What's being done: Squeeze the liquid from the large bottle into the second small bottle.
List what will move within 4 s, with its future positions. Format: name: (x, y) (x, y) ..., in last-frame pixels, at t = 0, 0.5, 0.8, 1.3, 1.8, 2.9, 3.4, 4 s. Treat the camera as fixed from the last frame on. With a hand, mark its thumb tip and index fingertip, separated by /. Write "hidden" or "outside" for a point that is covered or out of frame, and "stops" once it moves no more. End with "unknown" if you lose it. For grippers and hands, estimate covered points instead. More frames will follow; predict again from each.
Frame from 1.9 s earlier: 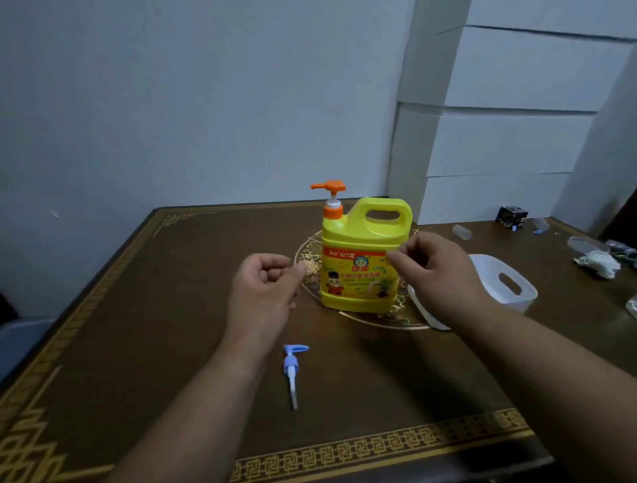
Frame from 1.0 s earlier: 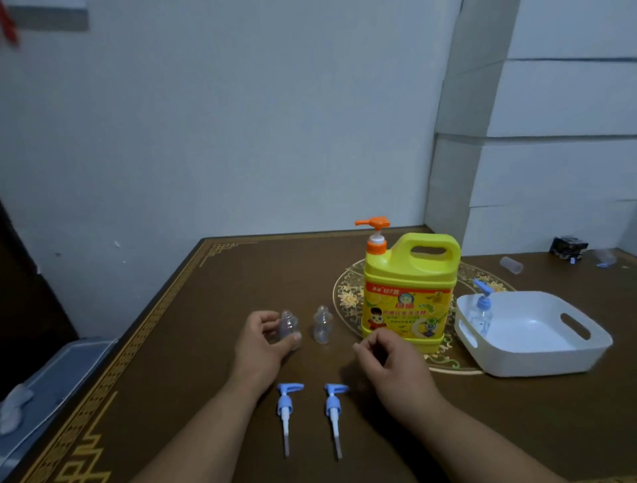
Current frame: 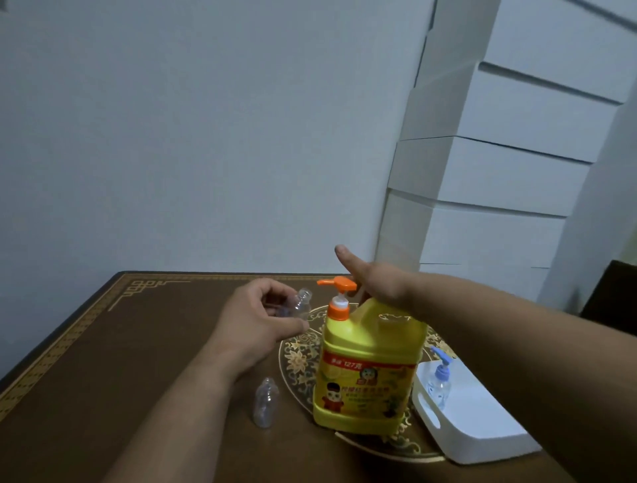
small clear plastic bottle: (297, 309) (296, 309) (303, 304) (301, 297) (299, 298) (300, 303) (301, 302) (301, 297)
left hand: (306, 331)/(295, 303) (313, 331)/(299, 303) (318, 326)/(307, 297) (319, 314)/(304, 288) (321, 312)/(309, 286) (321, 318)/(310, 289) (320, 318)/(309, 289) (323, 311)/(308, 279)
right hand: (334, 245)/(347, 294) (335, 272)/(332, 273) (337, 275)/(331, 278) (329, 288)/(329, 280) (319, 255)/(322, 281) (332, 292)/(330, 252) (320, 285)/(323, 287) (325, 237)/(323, 278)

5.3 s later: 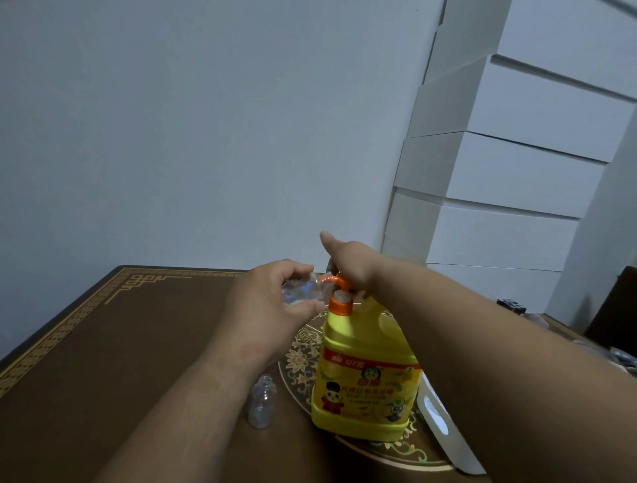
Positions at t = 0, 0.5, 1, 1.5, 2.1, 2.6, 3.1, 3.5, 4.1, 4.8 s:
right hand: (325, 246)/(330, 266) (331, 261)/(325, 249) (332, 282)/(333, 279) (340, 290)/(332, 288) (338, 278)/(335, 277) (337, 259)/(337, 265) (337, 261)/(336, 265) (335, 258)/(335, 263) (339, 293)/(336, 287) (338, 282)/(334, 272)

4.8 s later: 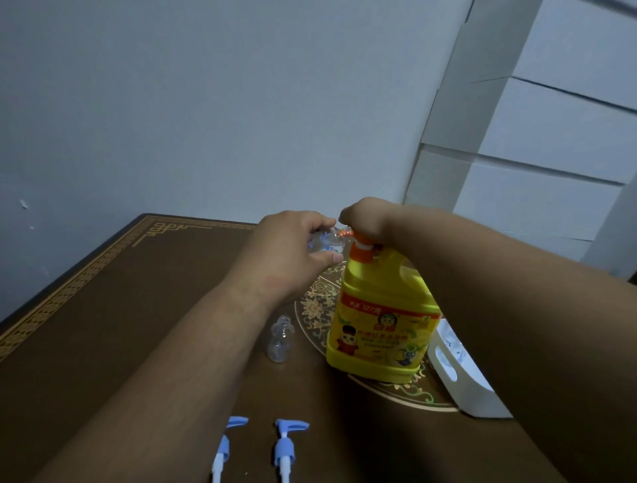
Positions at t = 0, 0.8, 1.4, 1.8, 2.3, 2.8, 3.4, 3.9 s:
small clear plastic bottle: (325, 242) (328, 235) (325, 239) (327, 235) (327, 235) (325, 235) (302, 245) (202, 351)
left hand: (341, 253)/(332, 216) (344, 245)/(333, 207) (343, 250)/(333, 212) (344, 243)/(333, 206) (345, 245)/(333, 208) (344, 246)/(332, 208) (320, 270)/(294, 239) (223, 369)/(198, 334)
right hand: (359, 232)/(354, 223) (340, 193)/(336, 219) (353, 216)/(342, 209) (339, 188)/(348, 221) (339, 182)/(349, 223) (339, 184)/(345, 225) (385, 141)/(358, 208) (383, 139)/(356, 202)

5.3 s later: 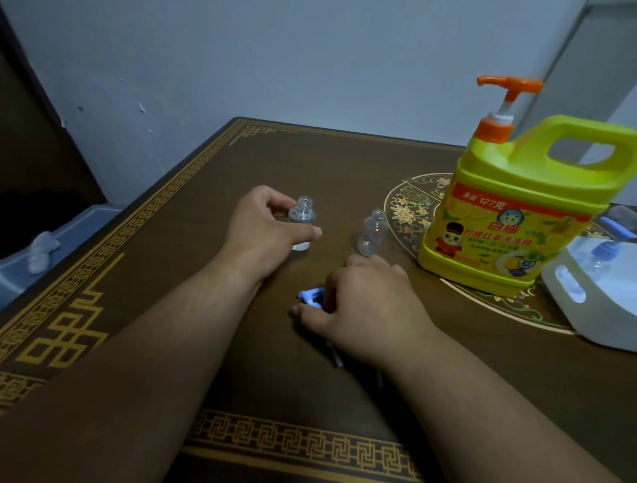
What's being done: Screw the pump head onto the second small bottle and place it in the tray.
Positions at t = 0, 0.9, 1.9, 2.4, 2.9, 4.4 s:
small clear plastic bottle: (301, 223) (341, 257) (349, 263) (343, 254) stops
blue pump head with tube: (315, 303) (383, 193) (369, 205) (354, 220) stops
left hand: (322, 235)/(294, 208) (348, 280)/(334, 240) (356, 288)/(343, 247) (351, 271)/(332, 227) (349, 276)/(334, 231) (341, 275)/(328, 233)
right hand: (291, 300)/(330, 303) (398, 191)/(384, 202) (382, 205)/(371, 212) (362, 219)/(352, 224) (367, 222)/(355, 231) (351, 232)/(354, 229)

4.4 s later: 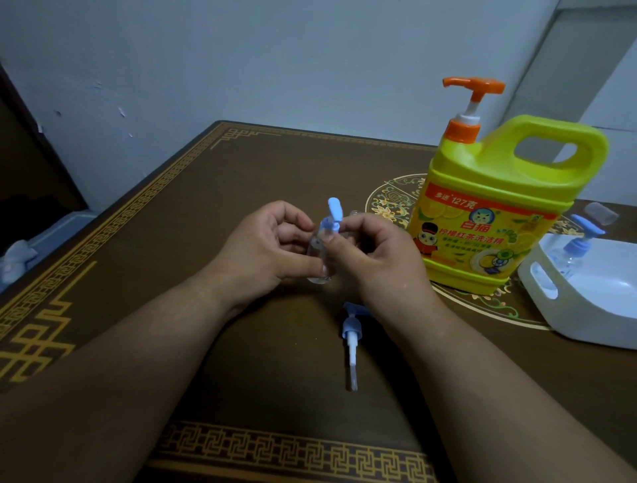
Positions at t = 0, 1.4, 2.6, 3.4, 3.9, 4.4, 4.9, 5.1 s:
small clear plastic bottle: (320, 259) (321, 260) (327, 262) (340, 258) (412, 260) outside outside outside
blue pump head with tube: (329, 225) (332, 230) (338, 225) (348, 224) (430, 224) outside outside outside
left hand: (317, 278)/(305, 236) (322, 281)/(309, 234) (329, 276)/(310, 233) (345, 285)/(332, 239) (398, 283)/(400, 244) outside/(599, 261) (558, 301)/(531, 287) (567, 297)/(542, 284)
right hand: (324, 234)/(328, 231) (325, 234)/(331, 235) (332, 229)/(344, 246) (339, 228)/(346, 235) (404, 232)/(413, 250) outside outside outside

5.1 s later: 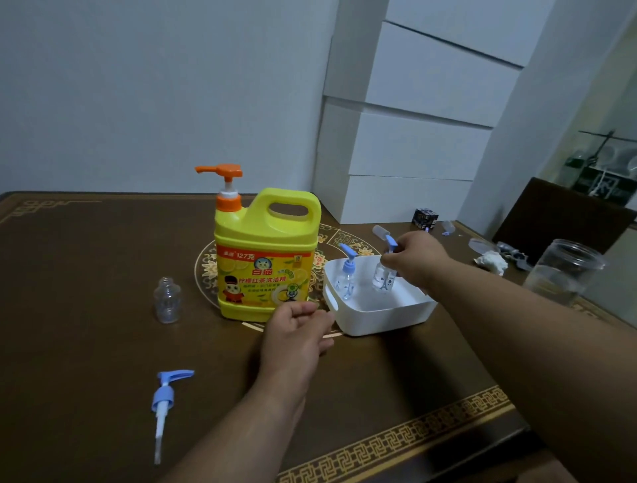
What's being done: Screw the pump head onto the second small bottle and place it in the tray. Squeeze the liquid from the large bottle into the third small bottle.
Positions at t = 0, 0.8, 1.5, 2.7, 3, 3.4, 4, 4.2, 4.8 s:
small clear plastic bottle: (384, 275) (361, 280) (360, 283) (360, 283) (360, 283) (360, 283) hidden hidden hidden
small clear plastic bottle: (167, 301) (167, 301) (167, 301) (165, 302) (168, 301) (165, 221) (172, 194) (175, 186) (180, 191)
blue pump head with tube: (390, 249) (367, 258) (366, 264) (366, 264) (366, 264) hidden hidden hidden hidden
left hand: (331, 310)/(319, 304) (331, 313)/(320, 306) (330, 316)/(318, 308) (184, 316)/(145, 288) (187, 306)/(155, 281) (186, 224)/(162, 207) (193, 212)/(172, 189) (196, 208)/(175, 184) (205, 203)/(184, 172)
right hand: (386, 258)/(391, 263) (367, 268)/(369, 270) (386, 252)/(388, 242) (286, 314)/(282, 313) (282, 312)/(278, 317) (262, 105)/(260, 115) (191, 117)/(213, 175) (198, 130)/(212, 173) (207, 163)/(221, 186)

